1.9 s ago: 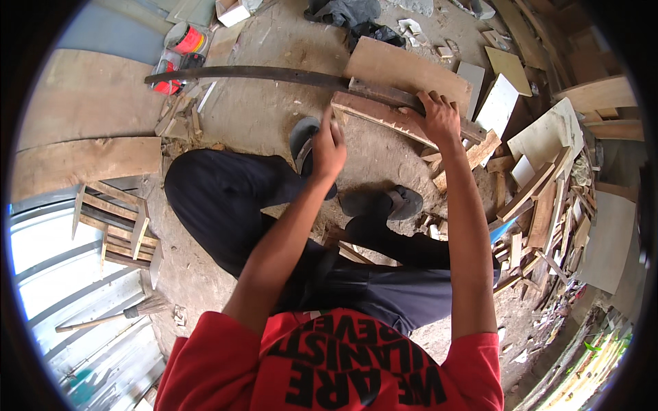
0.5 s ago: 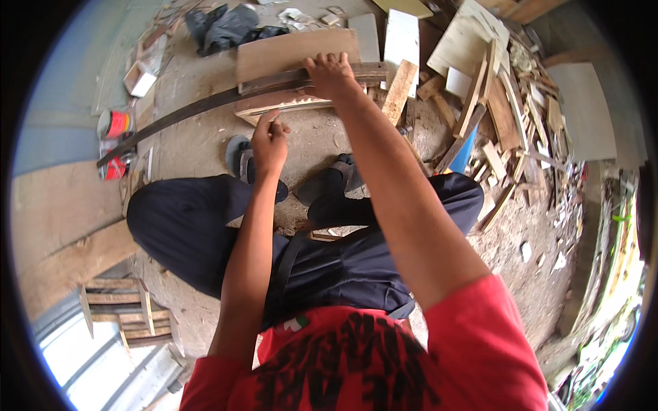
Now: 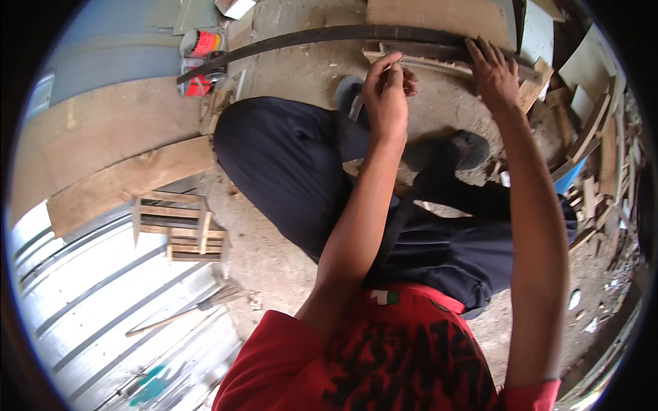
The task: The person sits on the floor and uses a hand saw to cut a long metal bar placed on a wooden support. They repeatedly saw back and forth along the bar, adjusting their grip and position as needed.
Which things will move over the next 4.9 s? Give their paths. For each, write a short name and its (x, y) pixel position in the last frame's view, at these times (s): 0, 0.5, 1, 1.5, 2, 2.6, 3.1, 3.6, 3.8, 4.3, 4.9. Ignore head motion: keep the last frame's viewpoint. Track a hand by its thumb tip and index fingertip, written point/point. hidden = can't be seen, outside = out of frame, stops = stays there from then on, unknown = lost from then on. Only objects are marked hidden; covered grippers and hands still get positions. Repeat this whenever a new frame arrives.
long dark bar: (344, 33) (344, 33) (344, 33) (344, 33) (364, 31) (394, 32) (429, 37) (428, 40) (475, 51) (494, 75) (489, 72)
short brown wooden stick: (452, 51) (450, 7) (458, 15) (458, 15) (458, 15) (493, 35) (559, 94) stops
small thin nail: (392, 66) (412, 65) (456, 103) (488, 139) (514, 128) hidden hidden hidden hidden hidden hidden
left hand: (396, 67)/(402, 56) (410, 72)/(411, 65) (393, 68)/(398, 63) (482, 139)/(484, 134) (432, 31)/(434, 18) (503, 48)/(512, 42) (538, 68)/(542, 50) (463, 52)/(465, 34) (519, 72)/(521, 54) (561, 141)/(567, 122) (484, 84)/(482, 56)
right hand: (470, 62)/(470, 39) (467, 22)/(470, 6) (439, 43)/(445, 40) (493, 146)/(487, 146) (516, 124)/(512, 129) (534, 133)/(524, 134) (528, 143)/(527, 149) (511, 142)/(519, 147) (515, 140)/(522, 148) (562, 166)/(546, 156) (568, 158)/(548, 136)

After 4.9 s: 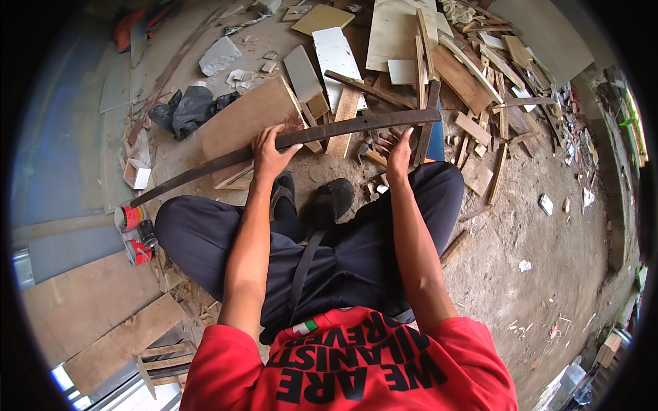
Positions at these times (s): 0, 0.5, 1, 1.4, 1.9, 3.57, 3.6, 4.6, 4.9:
long dark bar: (288, 140) (275, 135) (288, 123) (297, 119) (299, 118) (282, 127) (280, 128) (265, 132) (265, 133)
hand saw with orange handle: (436, 146) (436, 146) (436, 146) (435, 144) (436, 151) (437, 156) (431, 153) (330, 166) (327, 164)
left hand: (300, 146)/(286, 127) (301, 135)/(289, 124) (309, 123)/(292, 115) (311, 122)/(292, 112) (310, 122)/(291, 112) (315, 122)/(296, 112) (315, 123)/(297, 112) (317, 112)/(304, 111) (319, 111)/(304, 111)
right hand: (410, 129)/(389, 129) (411, 135)/(392, 138) (404, 136)/(405, 144) (432, 166)/(442, 172) (416, 174)/(424, 176) (423, 183)/(423, 183) (420, 192)/(423, 190) (347, 212)/(352, 207) (344, 211)/(350, 205)

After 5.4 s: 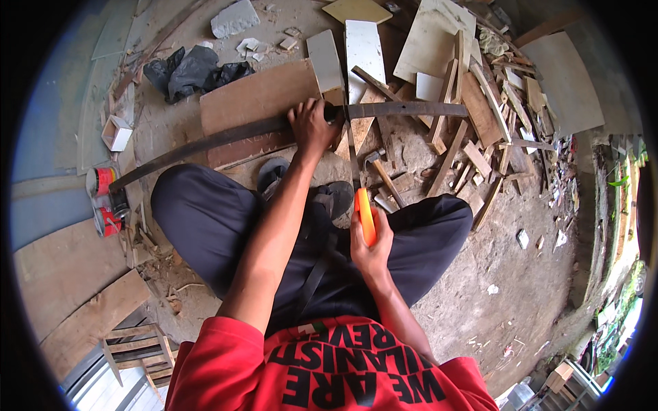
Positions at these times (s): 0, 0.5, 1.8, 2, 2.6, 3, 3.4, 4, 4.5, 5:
hand saw with orange handle: (355, 170) (354, 166) (354, 146) (355, 181) (353, 130) (359, 182) (353, 148) (351, 130) (354, 112) (357, 173)
left hand: (342, 110)/(326, 107) (343, 112)/(325, 105) (340, 114)/(329, 104) (340, 115)/(326, 105) (334, 120)/(330, 104) stops
right hand: (356, 219)/(363, 213) (356, 216)/(361, 210) (355, 189)/(363, 186) (356, 227)/(363, 221) (356, 167)/(362, 166) (365, 231)/(369, 227) (358, 191)/(364, 187) (353, 169)/(360, 165) (354, 145)/(360, 144) (363, 216)/(366, 211)

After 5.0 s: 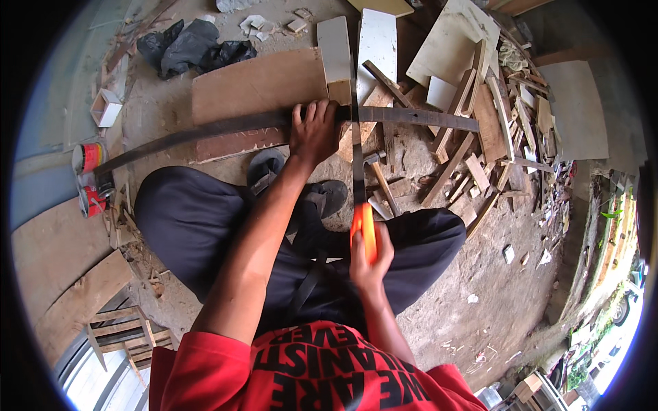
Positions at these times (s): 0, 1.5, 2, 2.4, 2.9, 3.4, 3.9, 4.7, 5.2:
hand saw with orange handle: (359, 183) (409, 145) (404, 184) (404, 182) (402, 181) (361, 171) (359, 174) (360, 131) (363, 199)
left hand: (342, 122)/(333, 103) (343, 119)/(335, 100) (355, 110)/(334, 99) (344, 93)/(328, 97) (348, 120)/(335, 98) (337, 114)/(336, 103) (334, 111)/(333, 102) (334, 116)/(336, 107) (332, 118)/(334, 108)
right hand: (359, 230)/(363, 224) (388, 196)/(395, 191) (381, 226)/(393, 219) (381, 226)/(393, 218) (384, 225)/(385, 223) (352, 218)/(359, 230) (348, 227)/(356, 234) (357, 176)/(356, 191) (358, 253)/(359, 264)

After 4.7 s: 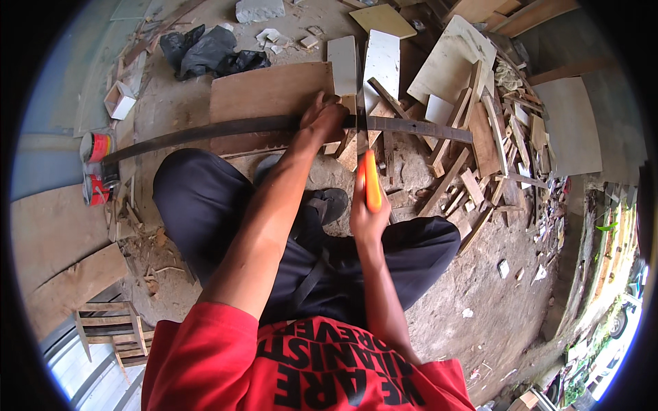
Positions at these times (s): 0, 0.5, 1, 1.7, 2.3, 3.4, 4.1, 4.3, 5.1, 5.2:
hand saw with orange handle: (363, 139) (363, 203) (359, 203) (363, 216) (362, 213) (358, 194) (363, 203) (368, 117) (401, 107) (419, 139)
left hand: (339, 128)/(341, 120) (337, 130)/(339, 120) (336, 130)/(335, 119) (340, 131)/(339, 118) (340, 130)/(337, 122) (338, 128)/(339, 123) (338, 130)/(338, 121) (342, 126)/(345, 122) (354, 130)/(343, 114) (358, 133)/(344, 112)
right hand: (360, 179)/(358, 193) (357, 253)/(358, 265) (353, 254)/(355, 266) (358, 269)/(357, 280) (355, 267)/(356, 278) (350, 248)/(352, 259) (359, 252)/(357, 263) (362, 154)/(361, 169) (383, 153)/(379, 158) (396, 184)/(392, 189)

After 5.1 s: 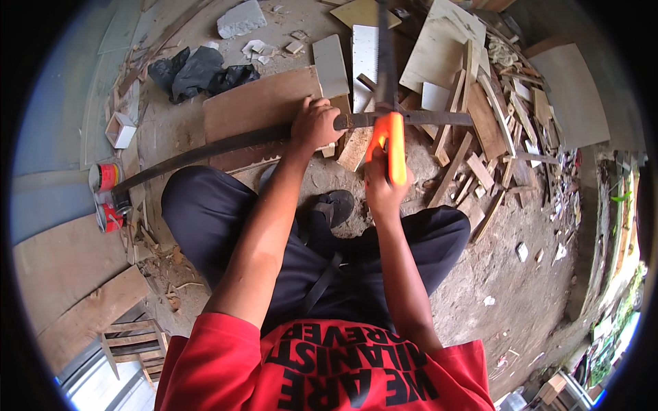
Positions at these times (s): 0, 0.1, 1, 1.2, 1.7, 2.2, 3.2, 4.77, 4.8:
hand saw with orange handle: (388, 103) (411, 132) (396, 171) (397, 171) (395, 174) (396, 174) (361, 181) (365, 213) (365, 208)
left hand: (348, 131)/(336, 117) (352, 134)/(336, 114) (339, 103)/(330, 104) (330, 93)/(331, 99) (345, 131)/(340, 111) (339, 124)/(337, 116) (342, 122)/(336, 119) (342, 133)/(339, 131) (342, 133)/(339, 131)
right hand: (375, 152)/(372, 157) (393, 182)/(390, 187) (384, 213)/(386, 221) (383, 214)/(386, 215) (379, 214)/(388, 209) (381, 216)/(388, 212) (356, 228)/(363, 230) (358, 269)/(363, 273) (360, 270)/(365, 273)

